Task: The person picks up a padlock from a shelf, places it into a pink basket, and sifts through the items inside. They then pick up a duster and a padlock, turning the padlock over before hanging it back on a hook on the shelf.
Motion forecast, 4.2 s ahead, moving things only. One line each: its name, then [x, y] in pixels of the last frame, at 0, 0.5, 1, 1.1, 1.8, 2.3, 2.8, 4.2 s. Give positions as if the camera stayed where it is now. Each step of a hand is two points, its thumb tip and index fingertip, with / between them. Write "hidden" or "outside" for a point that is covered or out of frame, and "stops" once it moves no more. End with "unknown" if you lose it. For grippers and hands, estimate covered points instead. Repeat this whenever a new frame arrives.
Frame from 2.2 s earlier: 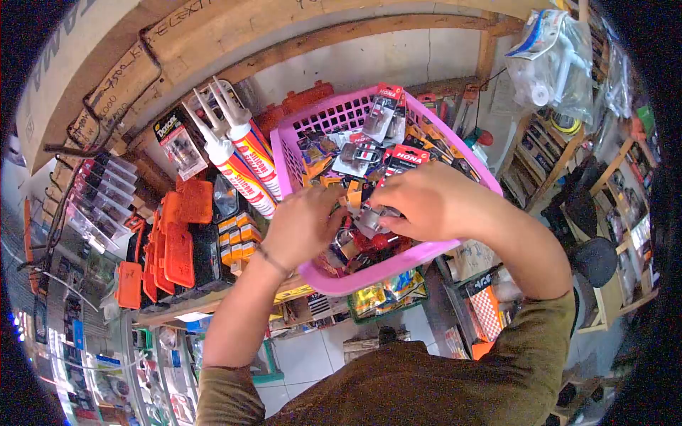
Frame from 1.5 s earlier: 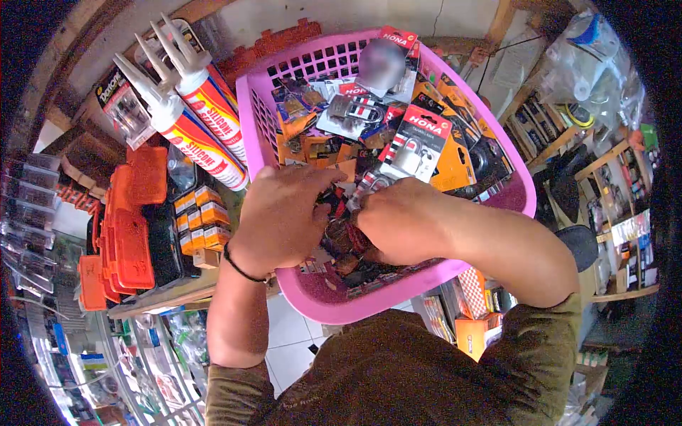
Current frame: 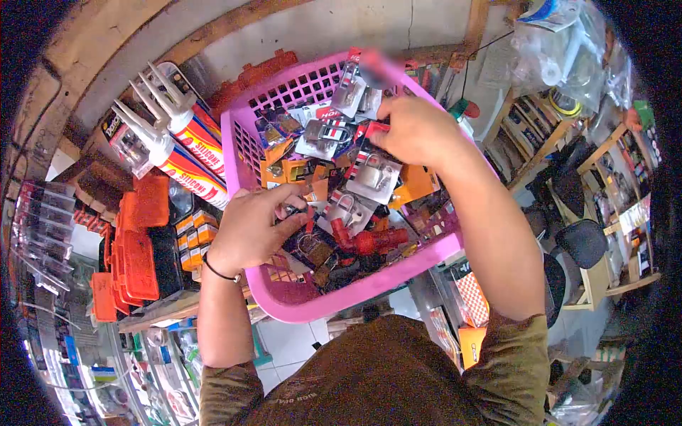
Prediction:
HONA padlock in red and white pack: [375, 168] [387, 139] [399, 89] [373, 105] [271, 415] outside outside [234, 417]
black feather duster with pink handle: [235, 317] [235, 317] [235, 317] [235, 317] [235, 317] [224, 334] [272, 424] [279, 415]
left hand: [300, 221]/[303, 195] [308, 222]/[301, 195] [232, 217]/[235, 204] [200, 270]/[201, 253] [239, 413]/[281, 408] outside outside [224, 425]/[225, 412]
right hand: [380, 140]/[390, 126] [394, 116]/[396, 104] [411, 58]/[407, 54] [402, 67]/[394, 62] [278, 391]/[272, 379] [249, 366]/[250, 364] outside outside

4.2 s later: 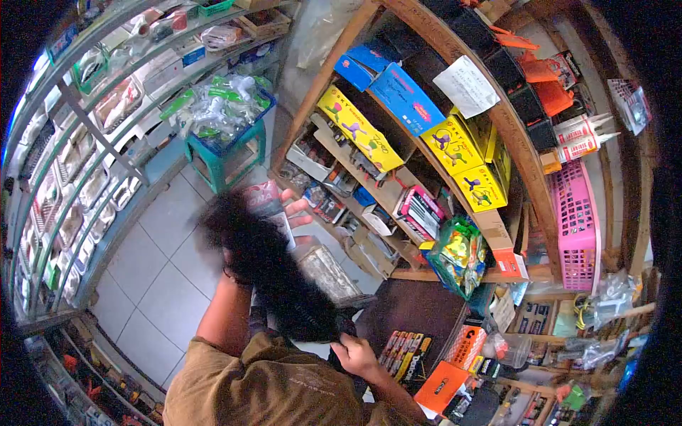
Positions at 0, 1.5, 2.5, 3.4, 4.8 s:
HONA padlock in red and white pack: [269, 211] [396, 260] hidden [430, 291] [445, 281]
black feather duster with pink handle: [277, 277] [354, 299] [380, 318] [356, 319] [358, 317]
left hand: [229, 198]/[283, 188] [364, 222]/[415, 232] [407, 255]/[453, 273] [413, 256]/[457, 279] [445, 240]/[472, 267]
right hand: [336, 340]/[342, 343] [363, 368]/[370, 375] [364, 387]/[367, 393] [350, 387]/[358, 395] [367, 382]/[375, 388]

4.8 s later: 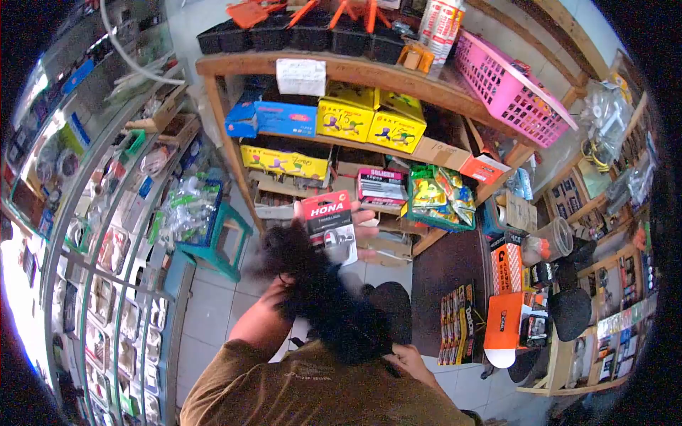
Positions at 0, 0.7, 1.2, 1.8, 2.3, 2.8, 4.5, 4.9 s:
HONA padlock in red and white pack: [329, 228] [480, 99] [502, 48] [491, 37] [481, 28] [477, 30] [462, 32] [462, 36]
black feather duster with pink handle: [323, 298] [441, 194] [425, 176] [455, 140] [432, 150] [426, 144] [455, 147] [432, 165]
left hand: [294, 200]/[355, 201] [464, 62]/[484, 85] [477, 20]/[511, 48] [441, 14]/[479, 28] [450, 3]/[489, 25] [452, 4]/[486, 27] [435, 8]/[475, 23] [425, 16]/[468, 25]
right hand: [385, 354]/[399, 357] [483, 264]/[481, 272] [497, 241]/[497, 253] [500, 220]/[505, 230] [486, 227]/[498, 238] [498, 217]/[513, 226] [498, 236]/[499, 242] [503, 231]/[509, 245]

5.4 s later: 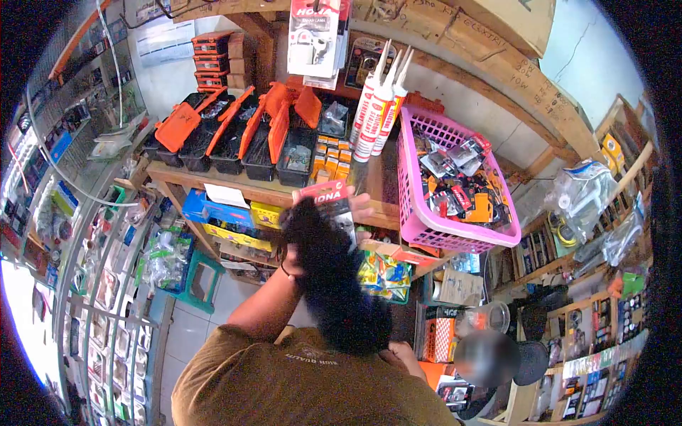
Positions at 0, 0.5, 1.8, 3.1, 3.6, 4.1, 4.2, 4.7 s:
HONA padlock in red and white pack: [331, 211] [347, 213] [287, 243] [308, 230] [313, 232] [305, 234] [291, 241] [291, 243]
black feather duster with pink handle: [335, 283] [345, 279] [331, 288] [306, 298] [319, 297] [312, 296] [349, 280] [349, 273]
left hand: [292, 190]/[351, 188] [300, 201]/[350, 189] [275, 212]/[319, 211] [274, 203]/[322, 202] [276, 208]/[328, 208] [270, 211]/[317, 207] [269, 210]/[318, 208] [269, 215]/[309, 209]
right hand: [384, 346]/[386, 350] [392, 340]/[394, 349] [337, 364]/[341, 370] [340, 367]/[345, 373] [350, 370]/[349, 375] [345, 369]/[351, 378] [348, 366]/[353, 374] [348, 357]/[352, 366]

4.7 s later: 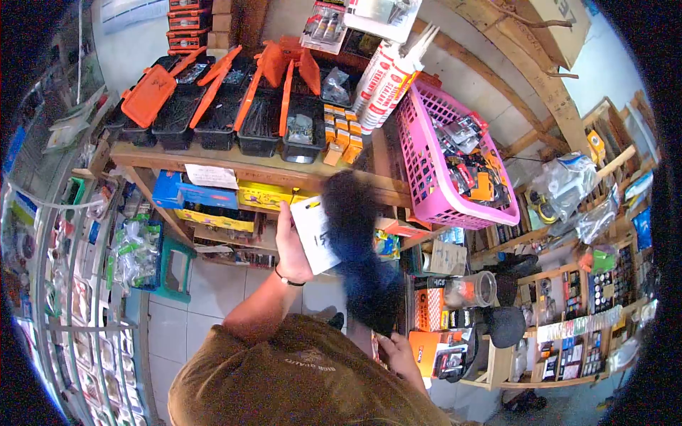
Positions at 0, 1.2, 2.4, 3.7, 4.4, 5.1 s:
HONA padlock in red and white pack: [317, 234] [330, 233] [320, 229] [318, 231] [307, 217] [298, 240]
black feather duster with pink handle: [362, 256] [323, 281] [329, 284] [327, 281] [329, 276] [348, 261]
left hand: [286, 201]/[334, 192] [287, 213]/[335, 200] [283, 212]/[333, 200] [279, 213]/[322, 199] [274, 212]/[317, 198] [264, 212]/[312, 193]

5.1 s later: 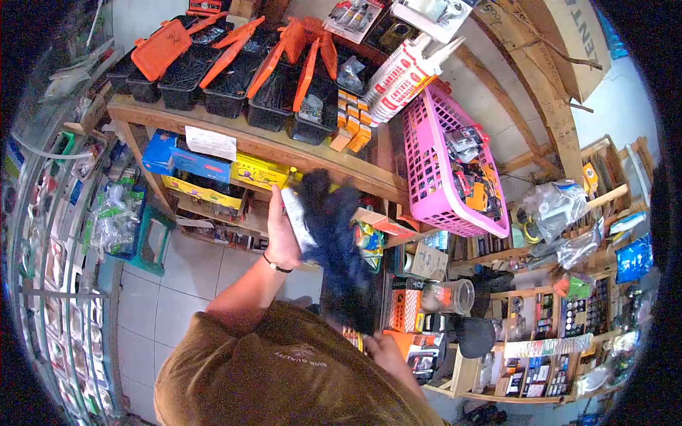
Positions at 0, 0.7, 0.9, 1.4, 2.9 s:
HONA padlock in red and white pack: [298, 220] [310, 228] [309, 226] [309, 227] [290, 215]
left hand: [266, 186]/[320, 174] [285, 187]/[338, 182] [281, 189]/[335, 183] [285, 188]/[331, 183] [264, 177]/[316, 166]

